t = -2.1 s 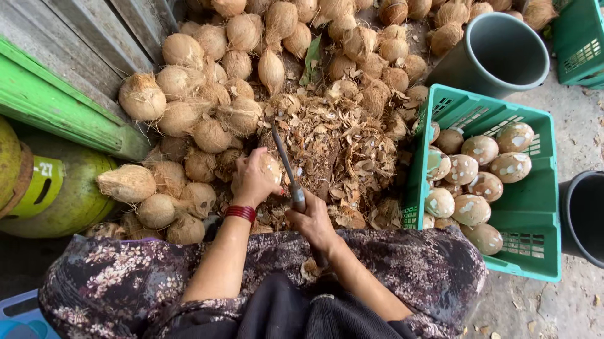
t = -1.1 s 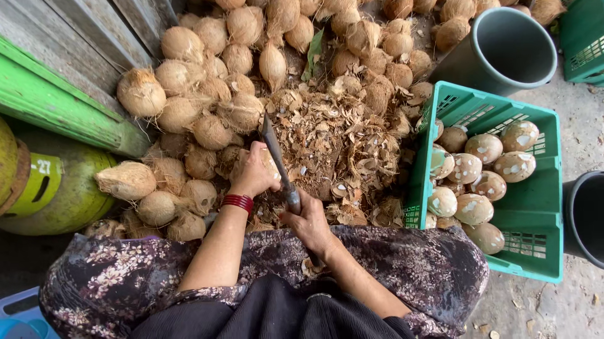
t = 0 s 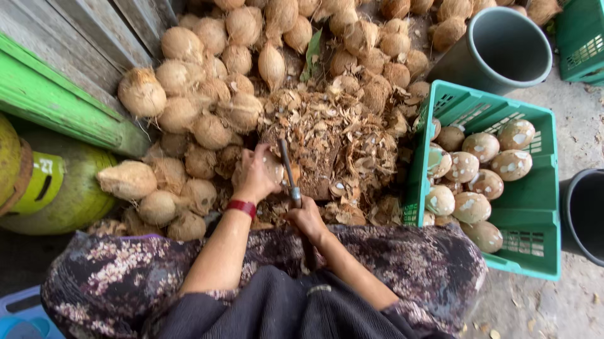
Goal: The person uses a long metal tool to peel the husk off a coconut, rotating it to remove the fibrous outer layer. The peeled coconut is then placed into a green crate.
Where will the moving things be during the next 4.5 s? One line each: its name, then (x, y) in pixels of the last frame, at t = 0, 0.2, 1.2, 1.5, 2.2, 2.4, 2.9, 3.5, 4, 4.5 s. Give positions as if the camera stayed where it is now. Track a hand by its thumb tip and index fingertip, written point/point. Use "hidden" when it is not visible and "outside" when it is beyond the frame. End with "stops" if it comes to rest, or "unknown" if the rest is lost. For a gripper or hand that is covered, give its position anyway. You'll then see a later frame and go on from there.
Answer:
long metal knife with wooden handle: (295, 196) (301, 185) (294, 195) (294, 203) (294, 191) (292, 201) (300, 196) (298, 200) (297, 194) (293, 200)

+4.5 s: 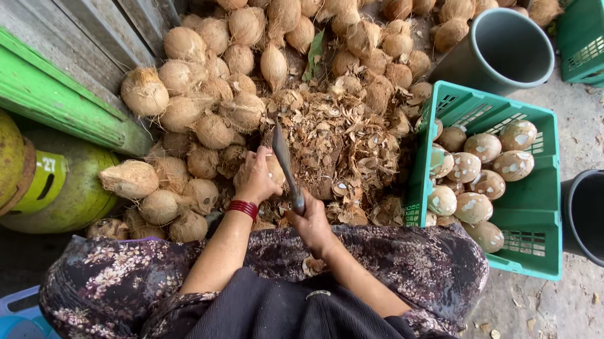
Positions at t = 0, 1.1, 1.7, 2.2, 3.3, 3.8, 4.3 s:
long metal knife with wooden handle: (295, 196) (303, 195) (302, 186) (307, 187) (295, 194) stops
left hand: (280, 191)/(268, 153) (272, 190)/(269, 147) (266, 181)/(272, 148) (270, 179)/(273, 149) (280, 188)/(261, 155) stops
right hand: (292, 218)/(296, 212) (300, 213)/(300, 209) (300, 204)/(300, 202) (298, 206)/(302, 204) (292, 218)/(293, 209) stops

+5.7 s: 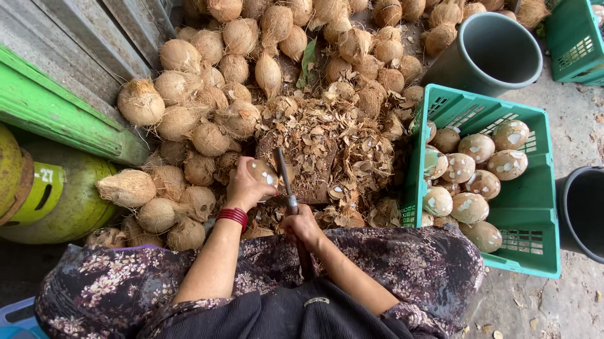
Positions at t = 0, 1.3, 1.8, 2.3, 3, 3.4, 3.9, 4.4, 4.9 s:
long metal knife with wooden handle: (292, 202) (290, 206) (290, 207) (290, 204) (285, 202) (294, 206) (293, 201) (296, 201) (302, 190)
left hand: (274, 195)/(254, 164) (276, 199)/(250, 160) (276, 195)/(248, 163) (272, 196)/(249, 163) (276, 196)/(257, 157) (276, 196)/(257, 157) (276, 193)/(263, 153) (268, 191)/(267, 152) (271, 199)/(265, 159)
right hand: (280, 224)/(285, 223) (282, 222)/(288, 219) (281, 230)/(282, 225) (282, 227)/(283, 226) (280, 223)/(282, 218) (286, 228)/(289, 226) (281, 221)/(287, 217) (287, 226)/(291, 221) (292, 215)/(296, 214)

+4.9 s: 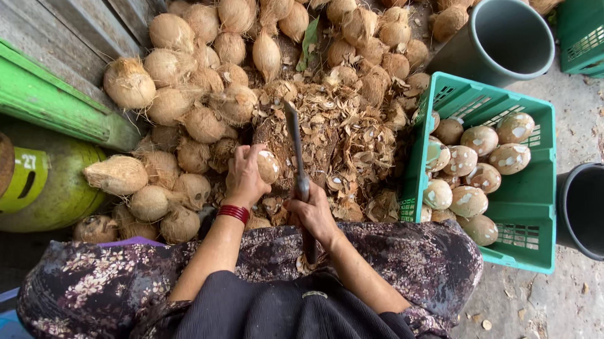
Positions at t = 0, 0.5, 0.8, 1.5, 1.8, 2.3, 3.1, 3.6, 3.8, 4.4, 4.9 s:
partly shelled coconut: (263, 167) (262, 175) (263, 171) (257, 168) (257, 169) (257, 169) (259, 165) (260, 165) (259, 165) (256, 173) (251, 175)
long metal knife with wooden handle: (302, 184) (296, 200) (305, 186) (281, 194) (286, 201) (293, 193) (292, 190) (291, 189) (298, 184) (289, 195) (286, 198)
left hand: (270, 191)/(263, 150) (264, 190)/(271, 154) (272, 194)/(262, 152) (274, 191)/(255, 143) (268, 192)/(255, 143) (267, 194)/(258, 145) (272, 187)/(257, 144) (271, 184)/(258, 145) (273, 186)/(259, 148) (269, 196)/(257, 153) (272, 193)/(251, 149)
right hand: (291, 209)/(295, 208) (286, 225)/(290, 217) (290, 208)/(295, 206) (285, 212)/(282, 206) (284, 216)/(280, 207) (282, 215)/(286, 211) (286, 210)/(291, 206) (284, 209)/(289, 205) (286, 203)/(292, 202) (283, 219)/(288, 215) (280, 222)/(283, 217)

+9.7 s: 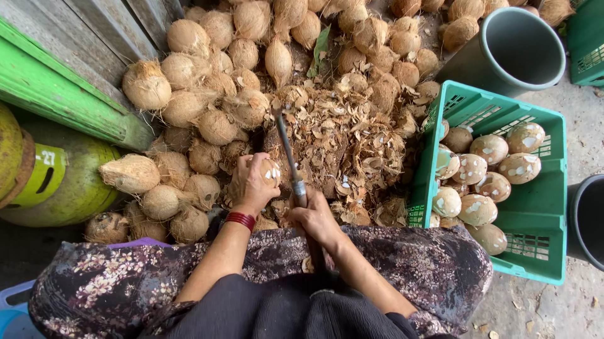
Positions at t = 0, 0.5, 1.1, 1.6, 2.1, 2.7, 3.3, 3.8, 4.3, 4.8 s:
long metal knife with wooden handle: (298, 188) (295, 200) (303, 200) (304, 202) (308, 196) (303, 202) (297, 204) (306, 198) (317, 190) (350, 186)
left hand: (278, 188)/(267, 156) (278, 191)/(262, 157) (276, 196)/(271, 161) (270, 174)/(252, 165) (286, 187)/(256, 163) (283, 191)/(262, 159) (286, 186)/(259, 155) (290, 192)/(260, 157) (274, 183)/(258, 158) (263, 174)/(244, 149)
right hand: (291, 216)/(294, 210) (291, 222)/(294, 221) (297, 225)/(303, 223) (298, 226)/(302, 223) (298, 223)/(304, 218) (294, 222)/(300, 219) (293, 225)/(297, 222) (297, 220)/(301, 216) (305, 205)/(311, 206) (333, 199)/(335, 199)

